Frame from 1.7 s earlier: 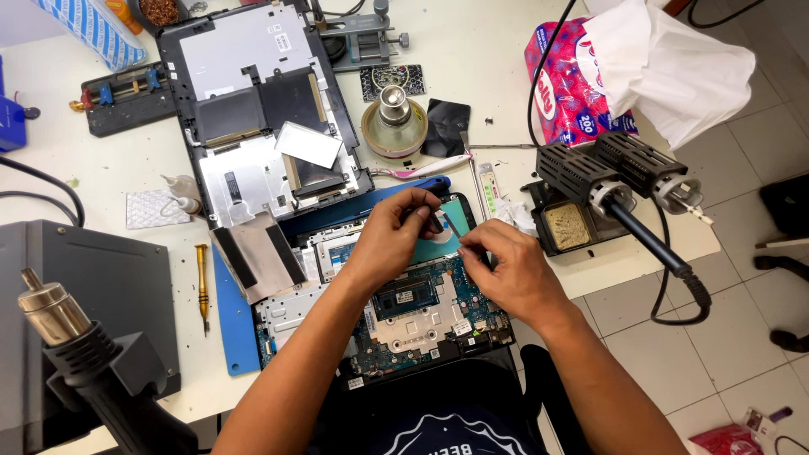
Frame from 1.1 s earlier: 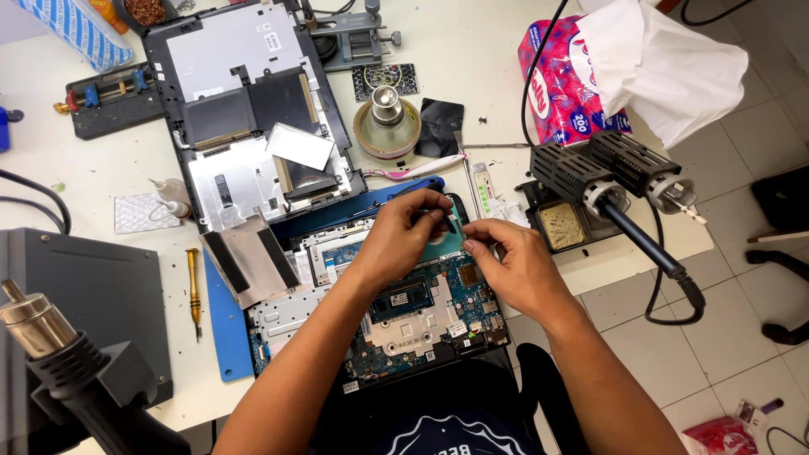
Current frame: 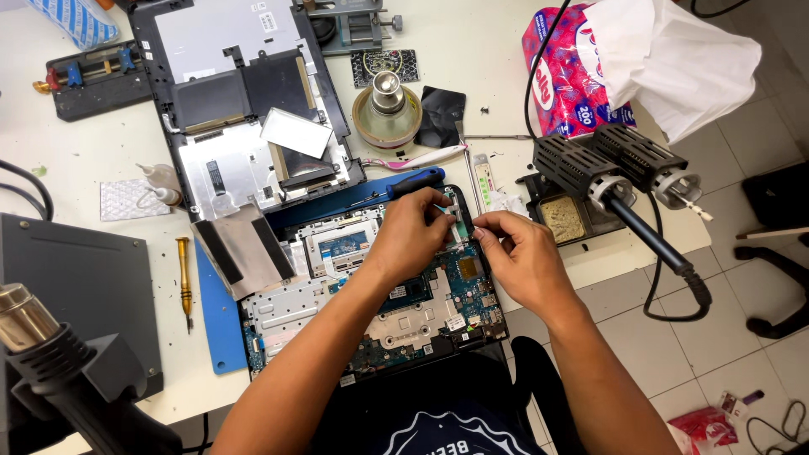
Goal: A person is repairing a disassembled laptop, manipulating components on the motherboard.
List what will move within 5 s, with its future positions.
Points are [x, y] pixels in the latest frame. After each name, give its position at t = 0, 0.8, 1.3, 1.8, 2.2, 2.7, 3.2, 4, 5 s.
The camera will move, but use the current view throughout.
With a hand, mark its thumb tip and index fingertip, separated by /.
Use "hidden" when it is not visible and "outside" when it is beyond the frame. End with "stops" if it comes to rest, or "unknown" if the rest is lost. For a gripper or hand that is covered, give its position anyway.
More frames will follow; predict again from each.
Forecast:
left hand: [449, 217]/[451, 205] [450, 215]/[453, 204] [449, 214]/[451, 202] [449, 215]/[453, 204] [450, 217]/[454, 206] [452, 220]/[456, 208] [456, 234]/[452, 209] stops
right hand: [482, 232]/[474, 229] [473, 252]/[466, 250] stops

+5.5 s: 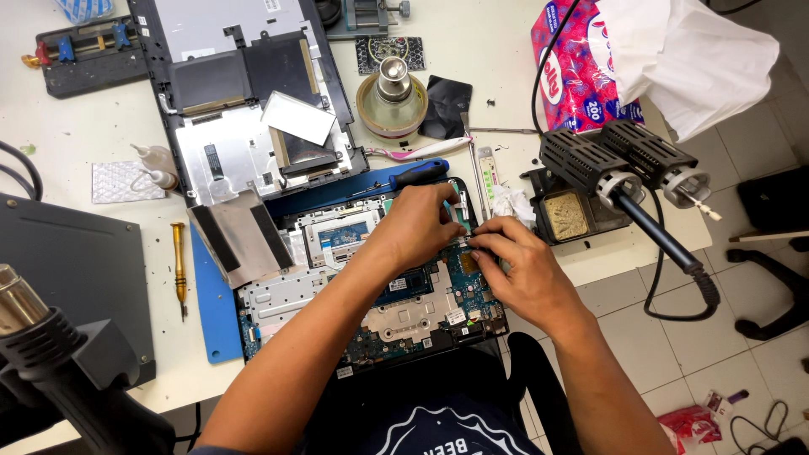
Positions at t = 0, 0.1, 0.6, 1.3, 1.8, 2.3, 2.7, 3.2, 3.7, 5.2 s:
silver foil shield with black strips: [240, 238] [240, 238] [240, 238] [240, 238] [240, 238] [240, 238] [238, 239] [379, 205] [395, 212] [435, 211]
left hand: [458, 229]/[457, 203] [458, 230]/[457, 203] [460, 231]/[459, 204] [458, 229]/[459, 201] [436, 231]/[432, 215] [281, 263]/[284, 246] [212, 263]/[188, 235] [342, 231]/[352, 211] [355, 237]/[368, 219] [358, 233]/[360, 212]
right hand: [477, 252]/[469, 247] [478, 252]/[470, 250] [477, 255]/[468, 252] [474, 255]/[463, 251] [473, 239]/[464, 227] [306, 242]/[310, 224] [273, 251]/[271, 238] [415, 189]/[398, 172] [425, 202]/[412, 187] [467, 213]/[464, 178]

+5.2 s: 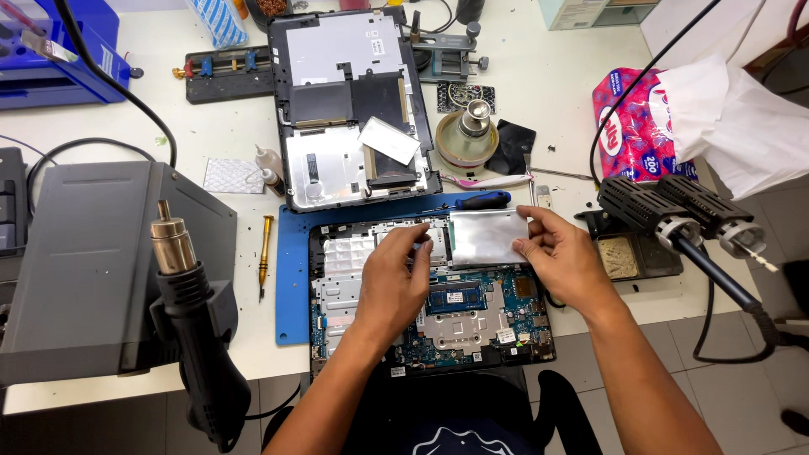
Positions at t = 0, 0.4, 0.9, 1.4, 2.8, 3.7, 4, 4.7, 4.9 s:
left hand: [427, 241]/[429, 225] [446, 270]/[447, 267] stops
right hand: [521, 241]/[520, 210] [517, 246]/[521, 215] [513, 244]/[515, 234] [504, 250]/[500, 215] [479, 221]/[485, 217] [476, 224]/[476, 225] [474, 219]/[474, 219] [506, 275]/[504, 230] [507, 271]/[493, 228]

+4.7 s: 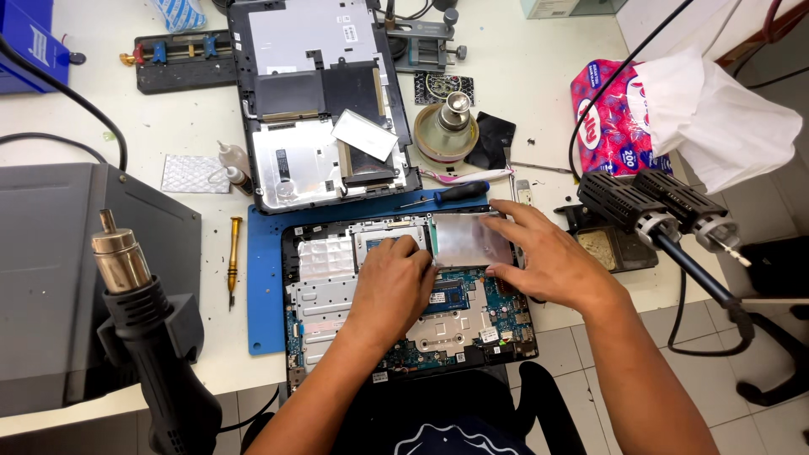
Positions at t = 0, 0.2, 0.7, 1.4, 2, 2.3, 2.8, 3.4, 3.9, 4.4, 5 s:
silver foil shield with black strips: [470, 239] [469, 239] [469, 235] [466, 231] [440, 225] [441, 222] [437, 221] [465, 231] [475, 233] [467, 230] [446, 232]
small white ribbon cable: hidden hidden hidden hidden [534, 254] [509, 246] [501, 237] [500, 238] [508, 237] [508, 240] [503, 245]
left hand: [431, 266]/[427, 267] [431, 266]/[427, 267] [429, 263]/[424, 265] [448, 266]/[424, 253] [408, 229]/[421, 238] [402, 228]/[415, 236] [397, 231]/[410, 239] [427, 234]/[436, 244] [438, 243]/[447, 249] [423, 247]/[433, 246] [411, 255]/[416, 257]
right hand: [488, 271]/[485, 225] [489, 267]/[474, 223] [499, 238]/[482, 205] [507, 226]/[508, 189] [538, 223]/[522, 193] [522, 229]/[512, 222] [501, 255]/[504, 228] [501, 255]/[497, 232] [514, 233]/[500, 235] [515, 235]/[504, 233] [519, 265]/[512, 256]

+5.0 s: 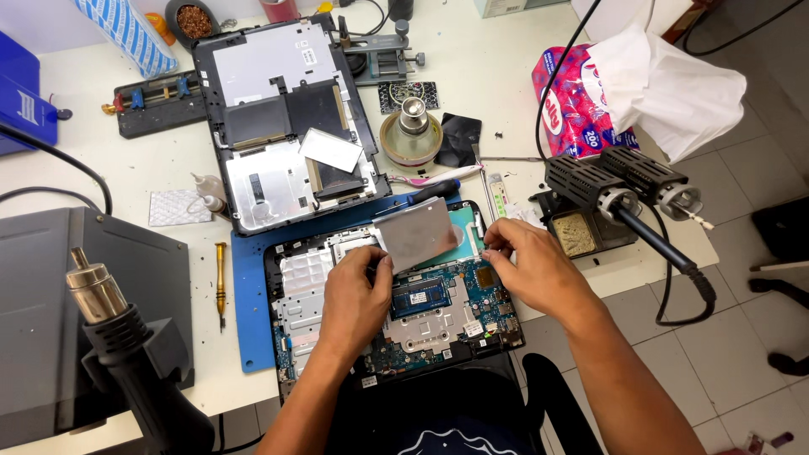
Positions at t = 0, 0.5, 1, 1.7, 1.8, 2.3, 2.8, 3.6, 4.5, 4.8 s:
silver foil shield with black strips: [416, 233] [415, 231] [412, 233] [411, 234] [411, 233] [410, 233] [411, 233] [411, 228] [390, 221] [390, 221]
small white ribbon cable: [474, 239] [471, 235] [468, 235] [473, 233] [465, 224] [477, 238] [476, 235] [471, 229] stops
left hand: [384, 259]/[391, 261] [383, 255]/[390, 259] [382, 256]/[390, 260] [384, 257]/[392, 261] [383, 258]/[392, 261] [383, 258]/[390, 261] [382, 257]/[389, 260] [385, 247]/[382, 234] [453, 223]/[447, 199] [461, 221]/[458, 210]
right hand: [492, 256]/[485, 248] [484, 264]/[481, 266] [470, 251]/[477, 247] [473, 243]/[478, 247] [476, 238]/[479, 243] [486, 244]/[481, 233] [485, 242]/[477, 220] [480, 237]/[468, 211] [473, 230]/[462, 217] [475, 228]/[464, 214]

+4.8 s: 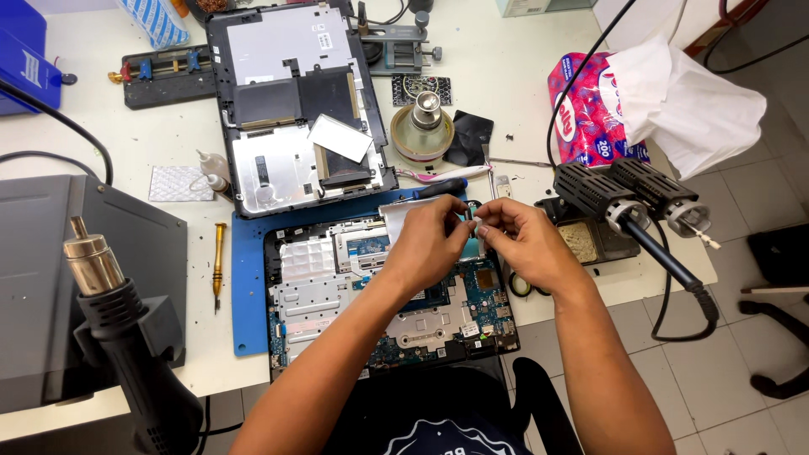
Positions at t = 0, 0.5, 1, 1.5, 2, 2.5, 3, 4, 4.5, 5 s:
silver foil shield with black strips: [401, 217] [401, 217] [401, 217] [401, 217] [401, 217] [401, 217] [429, 225] [397, 197] [451, 264] [472, 268]
left hand: [470, 223]/[468, 211] [466, 220]/[469, 207] [460, 220]/[469, 202] [457, 218]/[468, 199] [465, 225]/[472, 207] [468, 229]/[475, 214] [421, 260]/[414, 201] [365, 204]/[403, 198] [426, 223]/[422, 193] [480, 281]/[472, 221]
right hand: [482, 230]/[473, 215] [478, 235]/[474, 221] [474, 243]/[476, 218] [476, 243]/[478, 215] [476, 243]/[478, 214] [482, 227]/[478, 212] [485, 227]/[481, 213] [489, 231]/[484, 215] [474, 233]/[470, 219] [483, 213]/[483, 203]

